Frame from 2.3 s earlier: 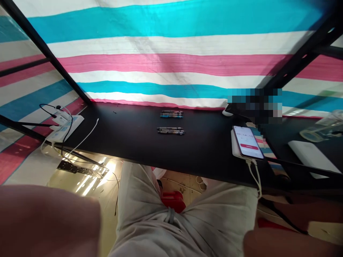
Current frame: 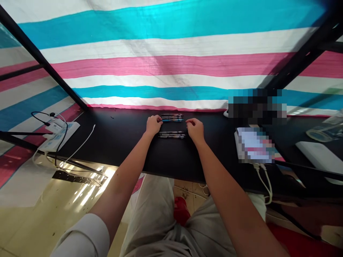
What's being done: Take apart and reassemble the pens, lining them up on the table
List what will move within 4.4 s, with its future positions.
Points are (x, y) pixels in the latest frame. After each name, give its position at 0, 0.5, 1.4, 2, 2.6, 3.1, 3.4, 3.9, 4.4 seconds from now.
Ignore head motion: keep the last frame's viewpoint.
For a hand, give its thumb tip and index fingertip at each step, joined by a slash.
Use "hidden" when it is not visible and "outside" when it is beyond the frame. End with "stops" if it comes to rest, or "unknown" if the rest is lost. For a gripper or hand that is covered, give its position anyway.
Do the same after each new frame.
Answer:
left hand: (161, 122)/(162, 121) (159, 121)/(162, 121) (170, 118)/(170, 116) (166, 113)/(166, 117) (168, 116)/(165, 117) (170, 117)/(162, 123) stops
right hand: (188, 124)/(185, 124) (190, 124)/(188, 123) (184, 121)/(184, 122) (177, 126)/(175, 125) (182, 122)/(179, 121) (181, 125)/(179, 124) (181, 130)/(178, 127) (179, 129)/(179, 127) (183, 129)/(180, 128)

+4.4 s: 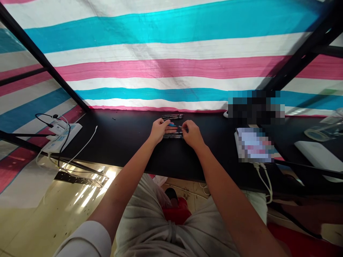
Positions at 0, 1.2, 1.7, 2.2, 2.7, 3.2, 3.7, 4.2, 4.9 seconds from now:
blue pen: (171, 124) (169, 122) (167, 119) (166, 119) (168, 119) (175, 124) stops
left hand: (173, 118)/(164, 124) (169, 116)/(161, 122) (166, 114)/(163, 116) (162, 113)/(160, 116) (167, 115)/(165, 116) (174, 122)/(172, 123) (173, 120)/(165, 129) (174, 126)/(174, 124) (173, 123)/(171, 124)

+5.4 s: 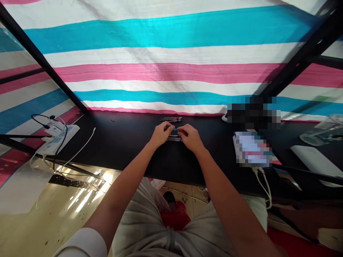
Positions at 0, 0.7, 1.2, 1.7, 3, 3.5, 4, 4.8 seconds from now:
blue pen: (174, 130) (175, 130) (176, 130) (183, 123) stops
left hand: (174, 127)/(172, 128) (174, 126)/(172, 128) (174, 128)/(173, 129) (175, 125)/(170, 126) (163, 117)/(171, 124) stops
right hand: (180, 133)/(176, 131) (178, 132)/(177, 130) (180, 131)/(179, 131) (195, 118)/(186, 119) (196, 123)/(193, 121) stops

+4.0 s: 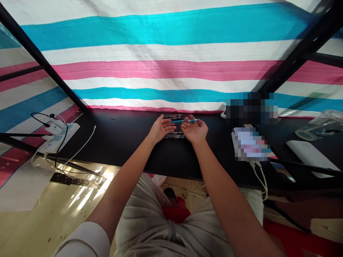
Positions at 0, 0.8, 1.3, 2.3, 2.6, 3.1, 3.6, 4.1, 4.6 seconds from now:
blue pen: (184, 121) (184, 122) (178, 122) (171, 127) (171, 130) stops
clear pen with black grip: (171, 118) (171, 118) (171, 118) (171, 118) (171, 118) (171, 118) (170, 119) (170, 119) (182, 120)
left hand: (163, 114)/(171, 121) (162, 114)/(171, 121) (171, 119)/(169, 121) (164, 125)/(165, 126) (164, 127)/(165, 129) (164, 125)/(165, 127) (163, 120)/(164, 120) (161, 119)/(162, 119) (170, 119)/(172, 118)
right hand: (198, 118)/(192, 116) (197, 118)/(192, 118) (190, 119)/(189, 117) (179, 125)/(177, 127) (179, 128)/(176, 128) (179, 128)/(176, 129) (180, 126)/(176, 127) (183, 122)/(181, 122) (187, 114)/(186, 119)

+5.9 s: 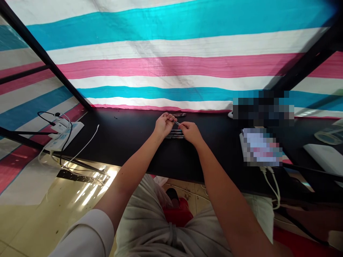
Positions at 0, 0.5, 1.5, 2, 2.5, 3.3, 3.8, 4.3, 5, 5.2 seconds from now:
clear pen with black grip: (176, 122) (178, 118) (177, 120) (178, 120) (178, 121) (176, 120) (174, 118) (171, 116) stops
left hand: (170, 115)/(168, 116) (174, 115)/(173, 111) (175, 112)/(169, 117) (177, 112)/(170, 118) (178, 113)/(170, 119) (177, 113)/(170, 118) (171, 111)/(166, 115) (164, 108)/(161, 114) (176, 112)/(173, 114) (170, 108)/(167, 112)
right hand: (178, 125)/(178, 129) (186, 121)/(182, 122) (183, 125)/(181, 123) (182, 126)/(182, 125) (185, 128)/(184, 126) (187, 128)/(183, 124) (183, 124)/(180, 122) (189, 126)/(185, 118) (184, 123)/(180, 123) (185, 123)/(181, 123)

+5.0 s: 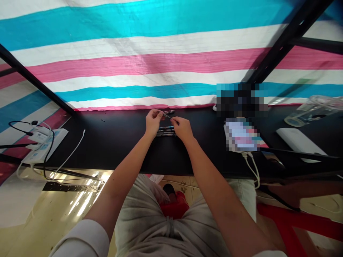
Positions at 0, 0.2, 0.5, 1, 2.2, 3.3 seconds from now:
left hand: (163, 110)/(160, 113) (157, 107)/(155, 111) (153, 107)/(152, 109) (156, 107)/(154, 111) (166, 114)/(161, 120) (165, 115)/(163, 117)

